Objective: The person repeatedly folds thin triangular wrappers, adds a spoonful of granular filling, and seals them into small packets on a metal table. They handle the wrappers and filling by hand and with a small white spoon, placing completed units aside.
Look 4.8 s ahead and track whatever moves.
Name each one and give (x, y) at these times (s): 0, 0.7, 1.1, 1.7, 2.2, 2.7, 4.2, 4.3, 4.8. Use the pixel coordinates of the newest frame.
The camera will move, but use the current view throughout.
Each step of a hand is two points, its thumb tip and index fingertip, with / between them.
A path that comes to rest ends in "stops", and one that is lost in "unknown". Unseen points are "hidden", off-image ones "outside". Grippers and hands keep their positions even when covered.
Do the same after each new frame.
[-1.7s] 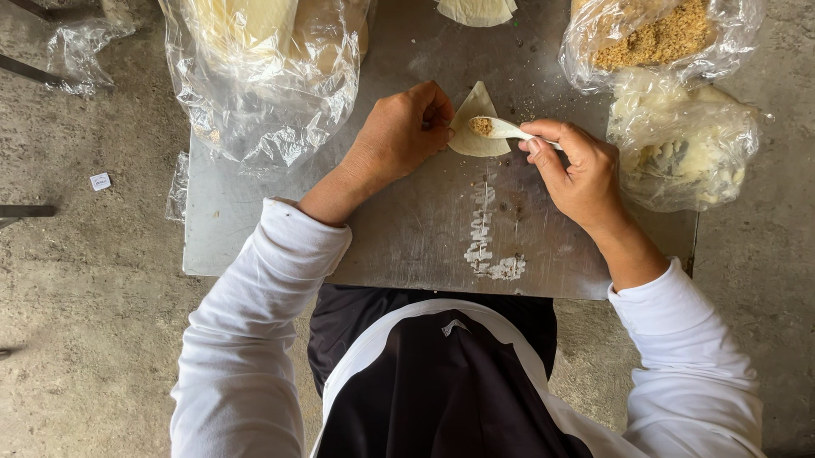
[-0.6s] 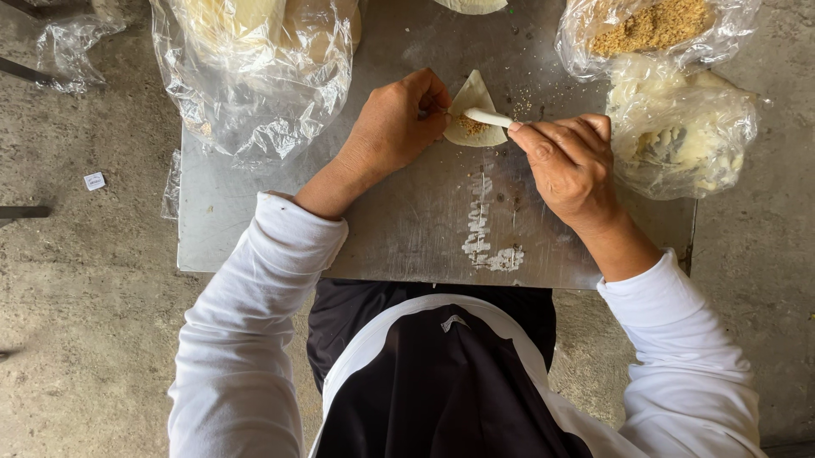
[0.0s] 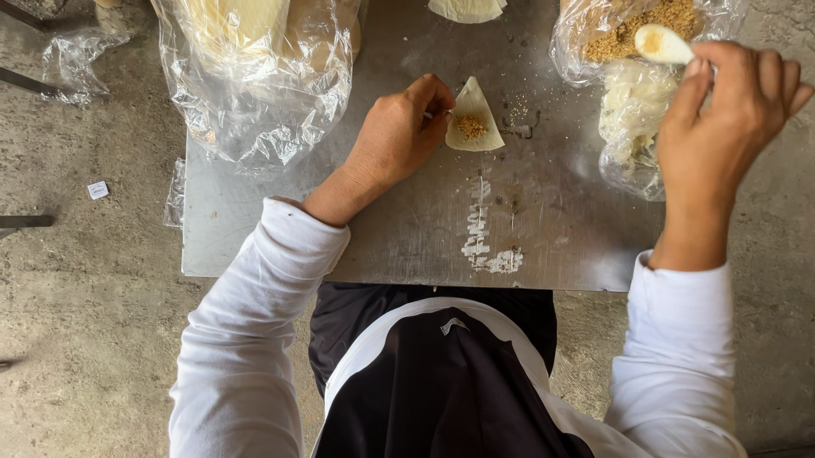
left hand: (446, 114)/(444, 105) (454, 131)/(453, 116) (452, 132)/(455, 116) (460, 133)/(453, 122) (463, 142)/(463, 130) (463, 160)/(470, 136) (461, 132)/(455, 122) (466, 130)/(453, 117) (461, 149)/(455, 129)
right hand: (708, 73)/(695, 68) (506, 142)/(496, 131) (511, 156)/(505, 141) (489, 146)/(481, 132) (479, 150)/(476, 141) (481, 149)/(480, 139) (483, 128)/(481, 119) (483, 128)/(481, 114) (472, 143)/(474, 132)

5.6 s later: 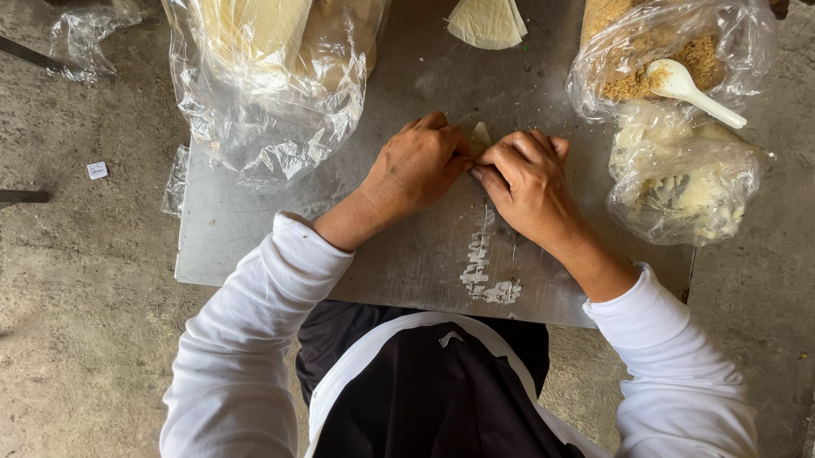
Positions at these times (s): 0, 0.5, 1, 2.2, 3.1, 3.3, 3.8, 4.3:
thin triangular wrapper: (479, 146) (479, 144) (480, 144) (495, 114) hidden hidden hidden hidden
left hand: (464, 163)/(458, 154) (470, 156)/(464, 144) (471, 147)/(465, 142) (474, 114)/(474, 98) (466, 107)/(467, 90) (460, 105)/(460, 90) (438, 83)/(439, 69) (428, 81)/(431, 64)
right hand: (474, 171)/(484, 165) (476, 166)/(482, 156) (481, 161)/(489, 152) (491, 126)/(497, 102) (639, 296)/(637, 291) (587, 283)/(588, 283) (786, 321)/(777, 319) (491, 85)/(491, 62)

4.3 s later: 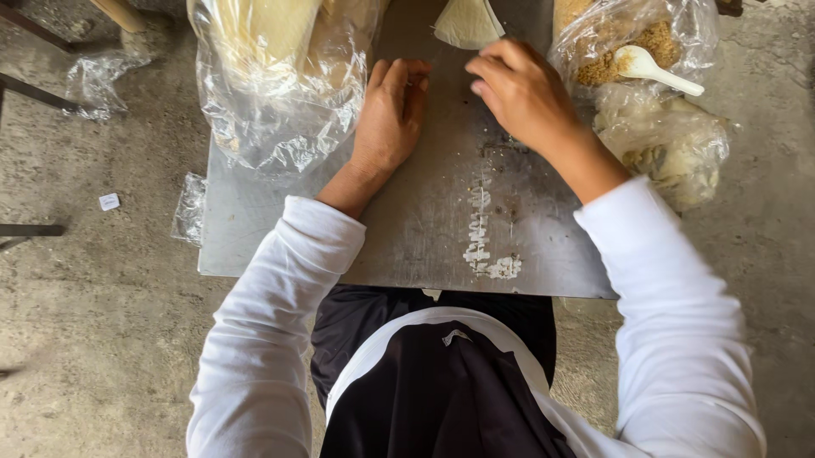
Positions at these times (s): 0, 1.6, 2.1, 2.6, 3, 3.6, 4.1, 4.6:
small white spoon: (651, 69) (651, 69) (651, 69) (649, 69) (651, 69) (631, 66) (636, 87) (491, 153)
thin triangular wrapper: (467, 23) outside (469, 133) stops
left hand: (420, 84)/(422, 69) (444, 92)/(446, 84) (463, 143)/(449, 119) (440, 143)/(442, 120) stops
right hand: (478, 84)/(476, 63) outside (478, 170)/(472, 152) (671, 104)/(689, 85) (677, 89)/(678, 81) (656, 81)/(646, 80) (659, 121)/(655, 118) (516, 176)/(513, 165)

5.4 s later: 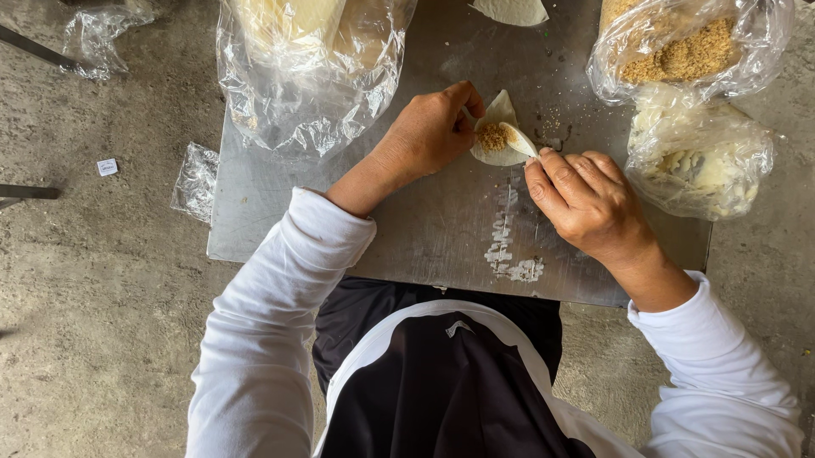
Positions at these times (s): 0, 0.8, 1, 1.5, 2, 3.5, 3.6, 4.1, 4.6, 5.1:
small white spoon: (518, 140) (515, 136) (496, 140) (687, 69) stops
left hand: (465, 131)/(473, 112) (467, 127)/(473, 111) (469, 130)/(473, 110) (467, 125)/(474, 110) (468, 131)/(478, 113) (479, 165)/(489, 148) (480, 162)/(485, 147) (484, 148)/(485, 135) (484, 138)/(485, 126) (483, 123)/(483, 106)
right hand: (536, 173)/(534, 161) (528, 174)/(522, 166) (515, 174)/(508, 169) (707, 110)/(699, 98) (528, 170)/(527, 151) (501, 169)/(503, 154) (503, 163)/(502, 153) (494, 164)/(501, 148) (508, 142)/(511, 139) (509, 137)/(509, 130)

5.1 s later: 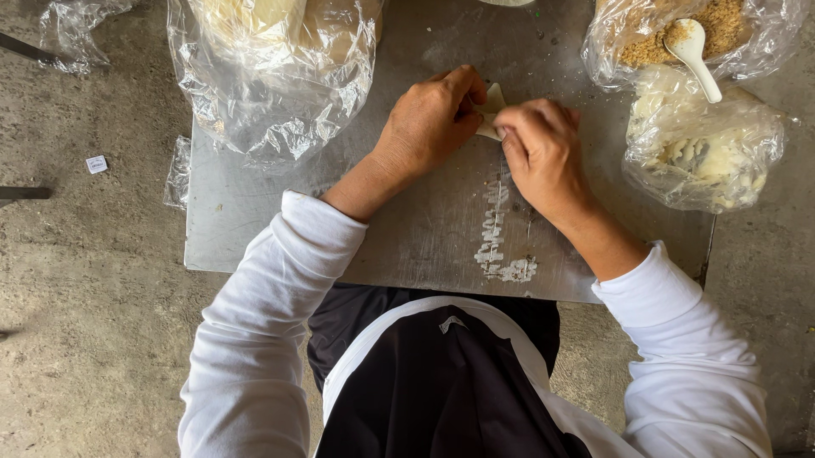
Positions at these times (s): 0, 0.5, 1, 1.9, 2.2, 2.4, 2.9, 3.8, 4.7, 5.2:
thin triangular wrapper: (490, 114) (492, 110) (492, 107) (490, 107) (490, 102) (492, 105) (492, 97) (499, 73) hidden hidden
left hand: (474, 112)/(473, 94) (483, 130)/(475, 117) (481, 117)/(475, 102) (481, 106)/(477, 98) (484, 113)/(479, 102) (481, 102)/(478, 94) (481, 95)/(481, 85) (466, 68)/(474, 54) (461, 76)/(468, 58) (452, 71)/(458, 54)
right hand: (502, 126)/(501, 119) (488, 135)/(495, 128) (485, 128)/(497, 124) (484, 127)/(496, 113) (490, 117)/(499, 113) (487, 118)/(497, 104) (501, 108)/(504, 91) (503, 85)/(507, 69) (674, 281)/(679, 280) (702, 268)/(688, 264)

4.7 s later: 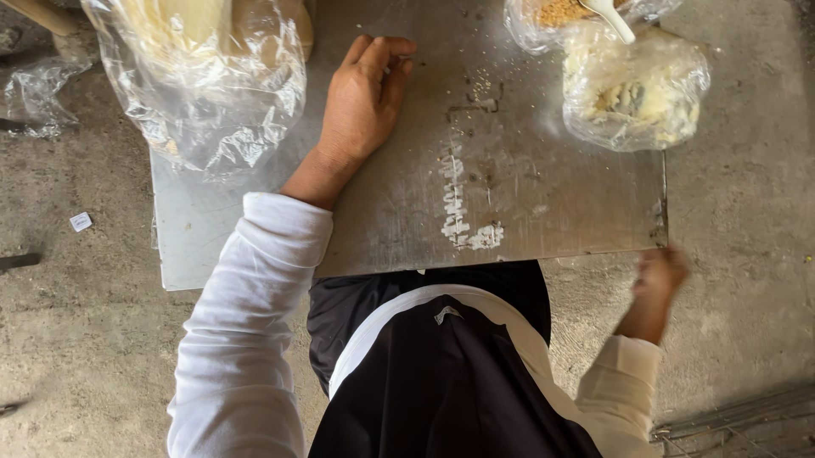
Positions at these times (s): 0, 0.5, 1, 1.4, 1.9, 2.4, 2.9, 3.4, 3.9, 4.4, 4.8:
small white spoon: (609, 15) (609, 15) (609, 15) (609, 15) (609, 15) (609, 15) (609, 15) (602, 6) outside outside outside
thin triangular wrapper: outside outside outside outside outside (415, 22) (427, 108) (436, 116) stops
left hand: (402, 66)/(405, 48) (393, 63)/(395, 46) (377, 48)/(376, 24) (385, 55)/(384, 30) (397, 55)/(395, 30) (405, 62)/(405, 51) (424, 99)/(410, 94) (412, 136)/(396, 127) (402, 133)/(393, 111) stops
right hand: (655, 230)/(659, 228) (677, 212)/(664, 211) (598, 77)/(608, 63) outside outside unknown

